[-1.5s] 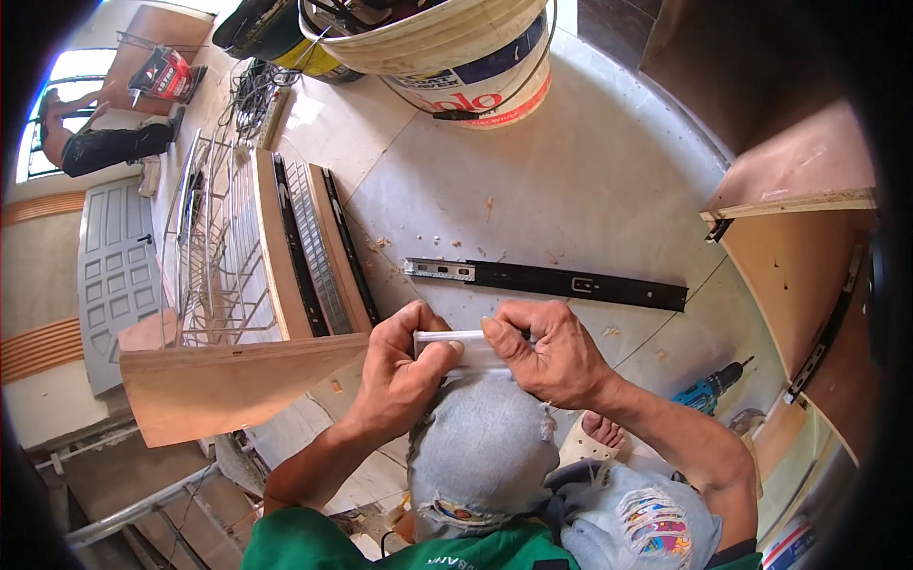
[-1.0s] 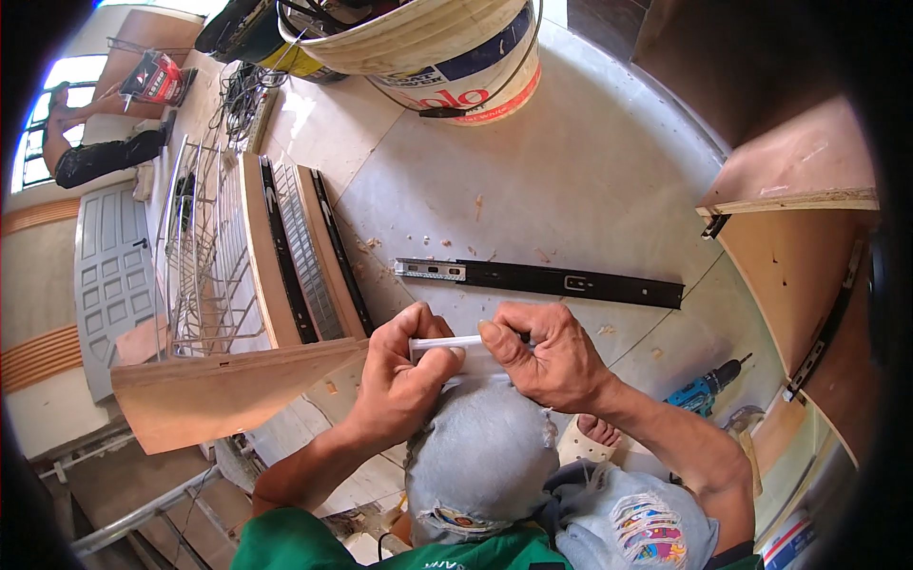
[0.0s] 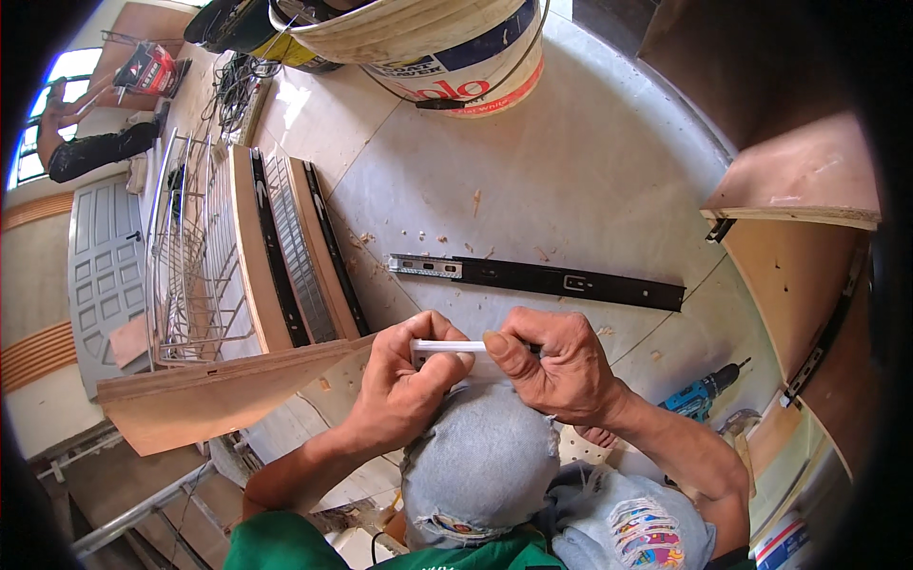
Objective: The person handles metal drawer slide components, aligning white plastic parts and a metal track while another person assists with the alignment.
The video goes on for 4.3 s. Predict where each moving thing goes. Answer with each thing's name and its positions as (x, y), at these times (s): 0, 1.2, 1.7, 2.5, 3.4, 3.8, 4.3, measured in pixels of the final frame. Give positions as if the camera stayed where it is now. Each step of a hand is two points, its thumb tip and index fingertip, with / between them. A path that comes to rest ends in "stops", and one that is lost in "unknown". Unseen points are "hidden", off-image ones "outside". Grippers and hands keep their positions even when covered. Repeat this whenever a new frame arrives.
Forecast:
short white drawer slide piece: (465, 356) (498, 347) (499, 346) (515, 342) (509, 362) (491, 353) (506, 372)
left hand: (462, 356)/(458, 360) (485, 344)/(469, 352) (489, 346)/(472, 354) (500, 341)/(480, 346) (483, 352)/(474, 356) (475, 342)/(469, 333) (494, 365)/(487, 371)
right hand: (489, 341)/(521, 358) (521, 331)/(528, 355) (519, 324)/(535, 357) (548, 333)/(534, 337) (538, 386)/(536, 372) (593, 416)/(592, 412) (592, 409)/(591, 404)

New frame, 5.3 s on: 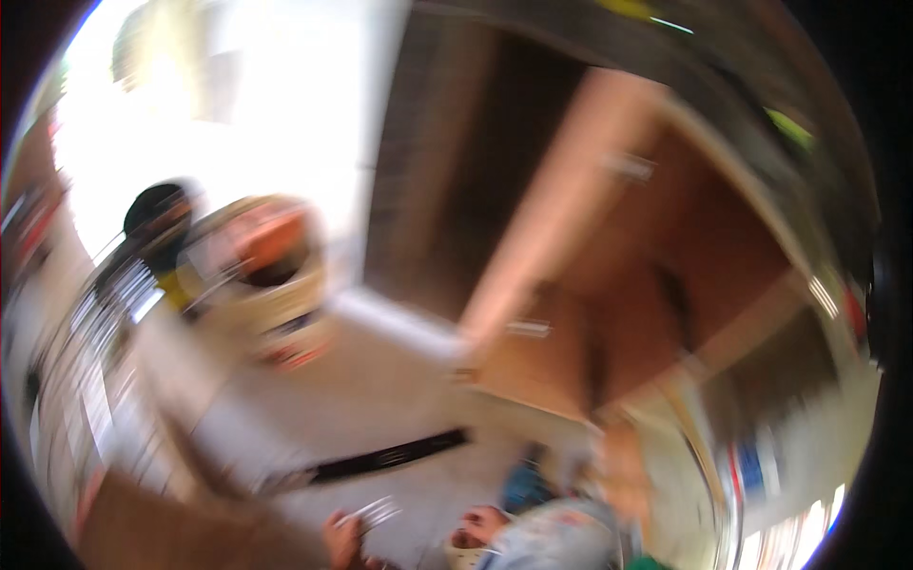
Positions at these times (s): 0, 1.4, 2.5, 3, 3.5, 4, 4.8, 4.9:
short white drawer slide piece: (374, 514) hidden (437, 503) (425, 531) (423, 551) (414, 548) stops
left hand: (369, 537)/(359, 521) (396, 465)/(396, 460) (417, 499)/(404, 502) (413, 526)/(404, 533) (412, 549)/(403, 553) stops
right hand: (464, 522)/(461, 521) (566, 529)/(575, 518) (499, 449)/(472, 459) (437, 517)/(442, 526) (431, 537)/(442, 546) (418, 534)/(432, 543) stops

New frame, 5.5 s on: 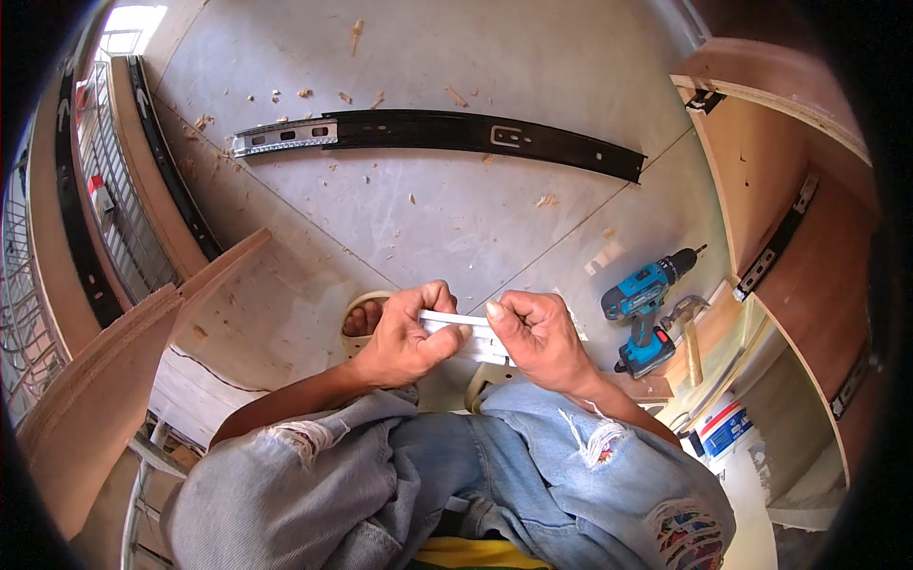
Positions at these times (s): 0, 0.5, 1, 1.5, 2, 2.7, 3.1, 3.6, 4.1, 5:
short white drawer slide piece: (472, 336) (466, 311) (459, 311) (457, 315) (451, 301) (461, 286) (464, 287) (471, 280) stops
left hand: (461, 332)/(439, 329) (461, 310)/(447, 312) (452, 307)/(434, 306) (449, 310)/(432, 309) (440, 288)/(434, 294) (448, 283)/(434, 289) (451, 285)/(431, 291) (459, 275)/(445, 282) (468, 278)/(469, 278) (461, 278)/(458, 278)
right hand: (488, 311)/(506, 335) (473, 293)/(493, 308) (476, 310)/(482, 317) (467, 315)/(477, 322) (477, 293)/(472, 300) (481, 274)/(480, 284) (482, 277)/(485, 282) (487, 270)/(491, 278) (489, 270)/(492, 275) (487, 271)/(492, 267)

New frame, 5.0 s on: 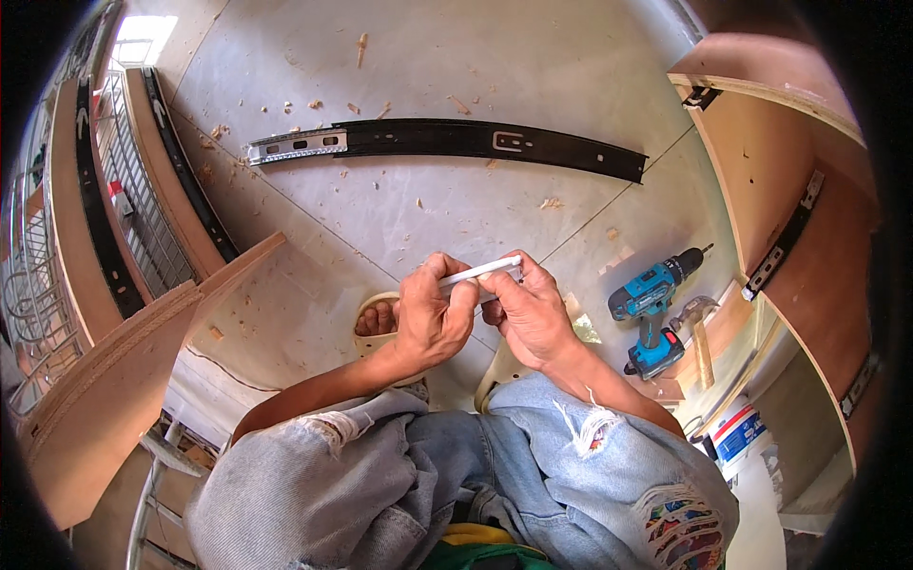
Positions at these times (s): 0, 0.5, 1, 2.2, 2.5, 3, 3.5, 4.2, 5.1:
short white drawer slide piece: (478, 281) (484, 288) (485, 286) (491, 311) (494, 316) (502, 313) (493, 309) (490, 297) (487, 312)
left hand: (464, 279)/(462, 279) (468, 300)/(457, 307) (459, 300)/(454, 299) (463, 328)/(457, 317) (466, 330)/(461, 323) (473, 327)/(469, 321) (491, 323)/(479, 322) (485, 297)/(483, 307) (484, 309)/(498, 321)
right hand: (489, 272)/(495, 268) (483, 285)/(485, 280) (478, 287)/(491, 272) (497, 296)/(501, 298) (496, 304)/(498, 313) (506, 303)/(508, 313) (507, 288)/(498, 303) stops

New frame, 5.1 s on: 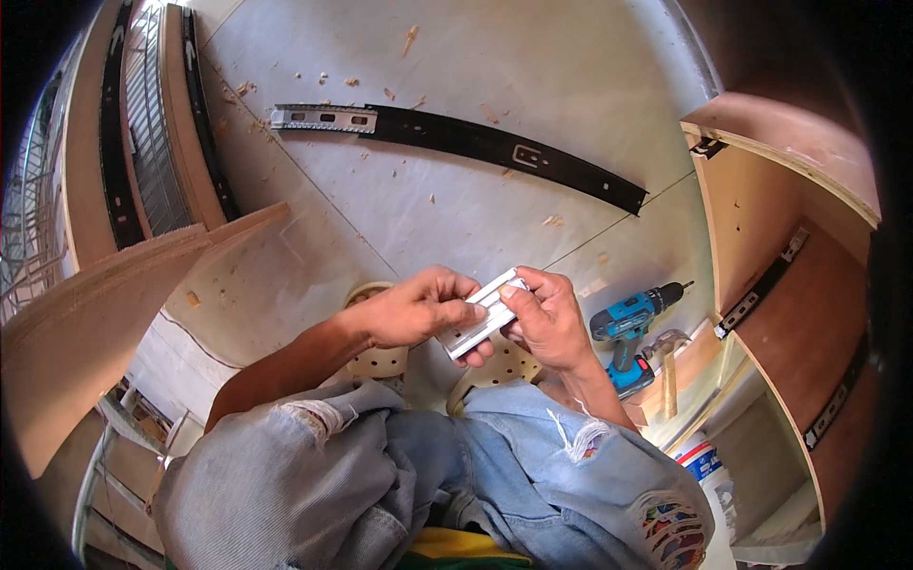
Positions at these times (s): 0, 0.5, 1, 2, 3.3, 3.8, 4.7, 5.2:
short white drawer slide piece: (484, 312) (489, 320) (489, 306) (537, 271) (511, 243) (545, 285) (527, 258) (514, 261)
left hand: (483, 308)/(493, 322) (495, 315)/(487, 339) (484, 301)/(492, 322) (426, 274)/(427, 236) (468, 185)/(519, 254) (529, 256)/(540, 293) (467, 256)/(509, 273) (481, 250)/(497, 255)
right hand: (506, 288)/(500, 302) (512, 290)/(507, 307) (500, 288)/(491, 294) (558, 250)/(547, 262) (523, 221)/(516, 234) (555, 261)/(546, 276) (557, 243)/(541, 258) (547, 251)/(531, 257)

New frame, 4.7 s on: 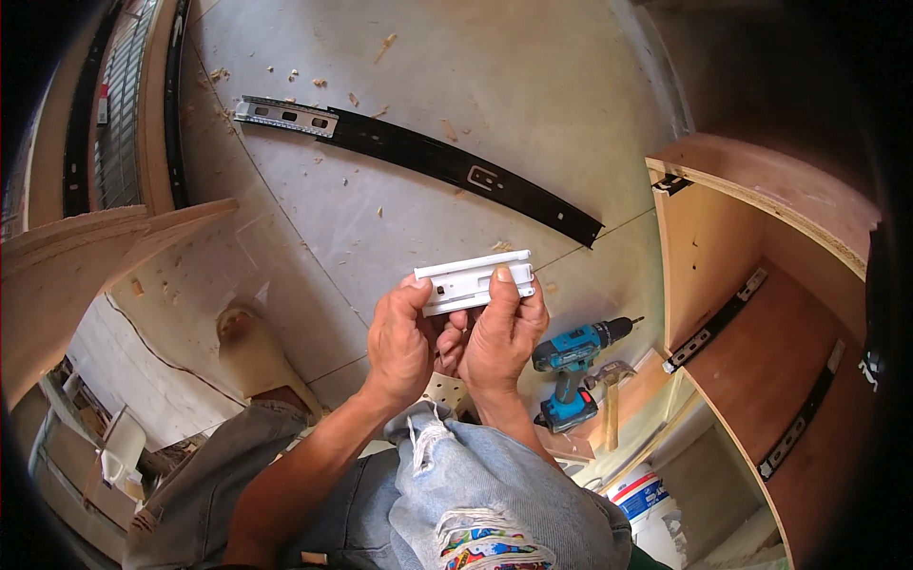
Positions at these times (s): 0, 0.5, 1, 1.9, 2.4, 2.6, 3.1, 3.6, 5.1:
short white drawer slide piece: (474, 281) (459, 283) (464, 282) (411, 261) (405, 249) (408, 246) (406, 233) (405, 229) (354, 210)
left hand: (411, 273)/(454, 295) (426, 268)/(442, 275) (426, 265)/(441, 277) (391, 226)/(403, 231) (379, 191)/(420, 207) (385, 191)/(425, 200) (375, 191)/(414, 188) (391, 212)/(403, 198) (334, 185)/(372, 221)
right hand: (507, 268)/(488, 282) (495, 276)/(478, 281) (490, 276)/(476, 285) (437, 274)/(420, 293) (421, 278)/(407, 287) (420, 278)/(413, 280) (425, 261)/(406, 263) (421, 254)/(418, 285) (365, 210)/(385, 221)

